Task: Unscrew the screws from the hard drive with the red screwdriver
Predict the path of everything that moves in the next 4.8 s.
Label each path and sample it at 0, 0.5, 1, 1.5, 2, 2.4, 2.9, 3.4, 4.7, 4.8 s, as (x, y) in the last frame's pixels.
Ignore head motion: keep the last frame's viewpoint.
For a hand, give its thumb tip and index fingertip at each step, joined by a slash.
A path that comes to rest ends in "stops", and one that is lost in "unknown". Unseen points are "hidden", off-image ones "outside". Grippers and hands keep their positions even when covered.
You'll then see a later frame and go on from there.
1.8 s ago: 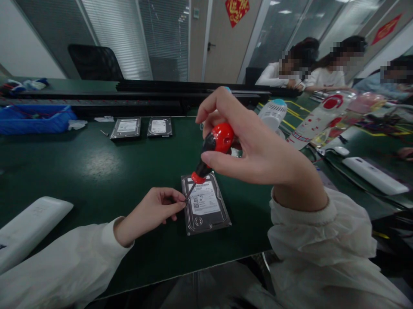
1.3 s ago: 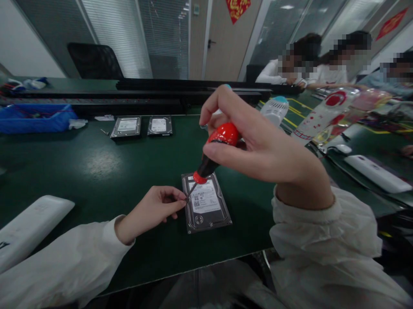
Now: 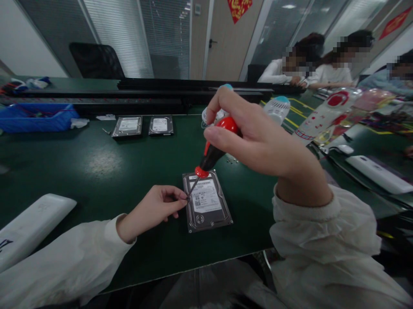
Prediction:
right hand: (203, 133)/(210, 127) (198, 141)/(209, 125) (205, 147)/(206, 125) (204, 145)/(201, 131) (207, 148)/(204, 129) (200, 144)/(204, 124) (198, 145)/(204, 125) (194, 141)/(198, 138) (202, 141)/(194, 129) (200, 143)/(195, 134)

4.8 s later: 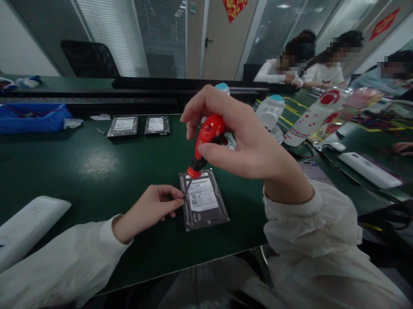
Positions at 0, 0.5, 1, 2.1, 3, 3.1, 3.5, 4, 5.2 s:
red and black screwdriver: (201, 151) (209, 158) (204, 152) (203, 152) (203, 152) (203, 152) (205, 154) (200, 149) (204, 153)
right hand: (194, 141)/(190, 132) (186, 138)/(194, 129) (192, 140)/(190, 126) (193, 143)/(191, 126) (193, 140)/(190, 125) (195, 142)/(190, 126) (194, 143)/(195, 121) (194, 142)/(191, 119) (187, 146)/(190, 127)

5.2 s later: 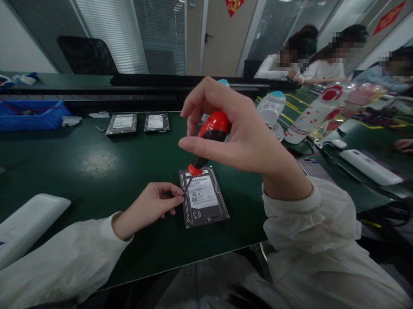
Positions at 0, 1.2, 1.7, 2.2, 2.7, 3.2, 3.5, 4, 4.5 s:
red and black screwdriver: (204, 149) (196, 145) (195, 145) (203, 146) (207, 145) (206, 148) (206, 144) (208, 146) (206, 147)
right hand: (186, 142)/(190, 123) (194, 141)/(190, 121) (187, 135)/(200, 108) (203, 135)/(208, 101) (210, 136)/(215, 95) (196, 145)/(222, 113) (208, 143)/(220, 104) (204, 144)/(221, 103) (208, 140)/(216, 101)

